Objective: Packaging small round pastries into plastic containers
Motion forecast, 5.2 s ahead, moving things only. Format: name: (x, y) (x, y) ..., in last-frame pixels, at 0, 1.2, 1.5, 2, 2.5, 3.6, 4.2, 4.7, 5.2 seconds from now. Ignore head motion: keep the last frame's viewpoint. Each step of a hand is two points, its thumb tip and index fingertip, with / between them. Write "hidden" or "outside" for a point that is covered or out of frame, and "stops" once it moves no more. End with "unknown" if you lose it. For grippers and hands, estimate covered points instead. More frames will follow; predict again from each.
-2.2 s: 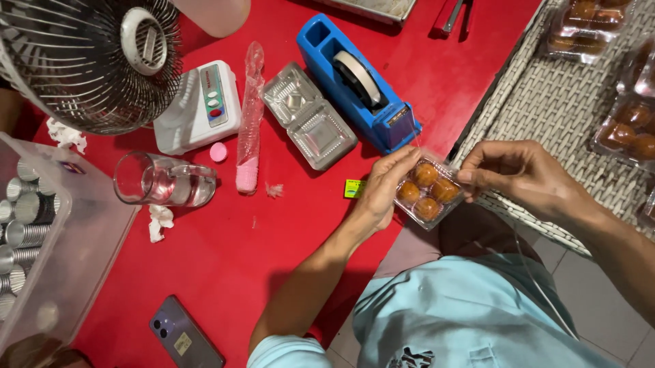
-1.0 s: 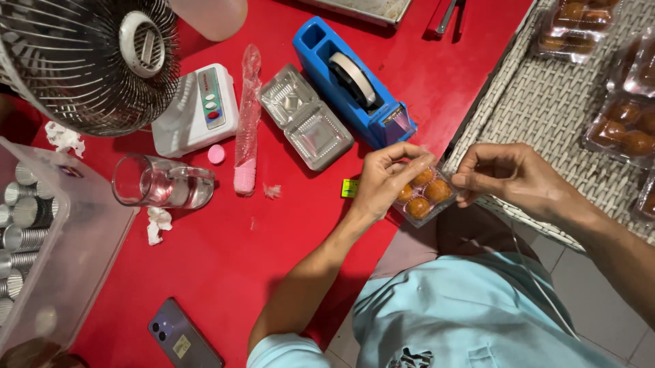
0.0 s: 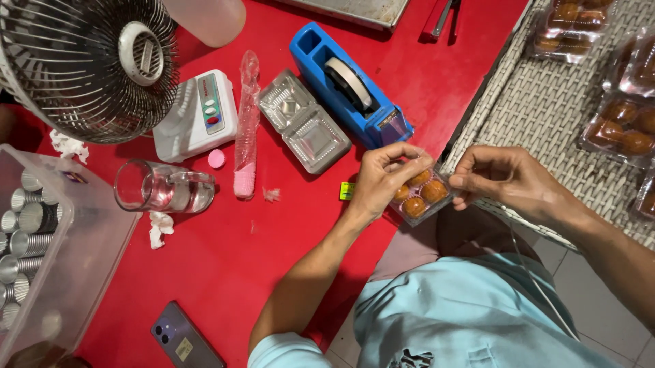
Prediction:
clear plastic container with four round pastries: (419, 191) (418, 192) (420, 191) (420, 190) (421, 188) (422, 191) (389, 193) (389, 196) (381, 192)
left hand: (429, 161)/(428, 161) (420, 158)/(419, 160) (420, 156)/(420, 158) (418, 153)/(417, 151) (417, 149)/(417, 142) (420, 154)/(417, 140) (398, 195)/(380, 168) (400, 192)/(382, 182) (409, 199)/(374, 188)
right hand: (451, 183)/(455, 192) (456, 176)/(452, 186) (457, 176)/(454, 179) (454, 182)/(453, 166) (456, 180)/(454, 181) (436, 147)/(429, 156) (403, 158)/(398, 151) (400, 162)/(399, 153) (396, 161)/(397, 154)

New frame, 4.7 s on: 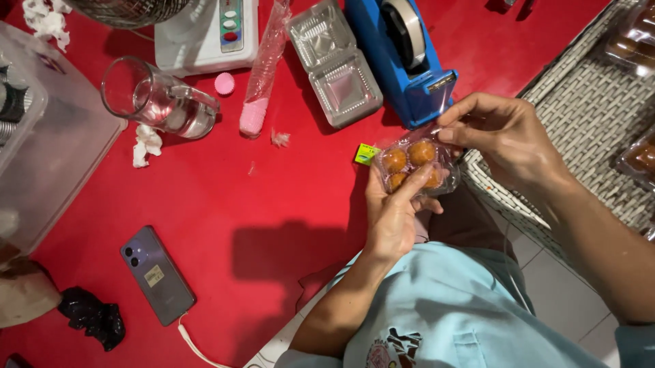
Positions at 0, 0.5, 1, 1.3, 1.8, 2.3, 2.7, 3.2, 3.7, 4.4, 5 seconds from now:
left hand: (426, 168)/(407, 152) (433, 177)/(396, 157) (423, 174)/(397, 159) (421, 173)/(402, 153) (409, 162)/(393, 148) (423, 141)/(420, 139) (418, 141)/(411, 145) (405, 138)/(409, 137) (402, 130)/(398, 140) (412, 139)/(403, 149) (414, 140)/(403, 152)
right hand: (440, 135)/(441, 124) (435, 133)/(438, 125) (440, 139)/(440, 125) (432, 137)/(439, 126) (433, 142)/(437, 127) (435, 144)/(442, 128) (444, 144)/(441, 123) (443, 157)/(437, 129) (441, 154)/(443, 129) (449, 157)/(437, 129) (452, 177)/(446, 170)

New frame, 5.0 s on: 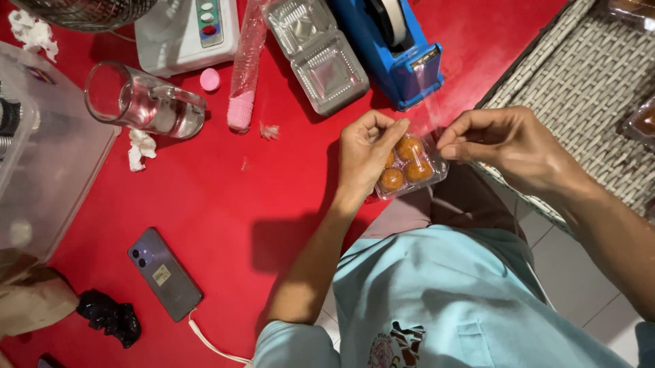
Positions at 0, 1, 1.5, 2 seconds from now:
left hand: (405, 121)/(395, 135) (413, 118)/(406, 131) (411, 118)/(404, 132) (416, 115)/(419, 121)
right hand: (446, 157)/(439, 150) (447, 158)/(436, 147) (449, 160)/(438, 128) (449, 154)/(454, 134)

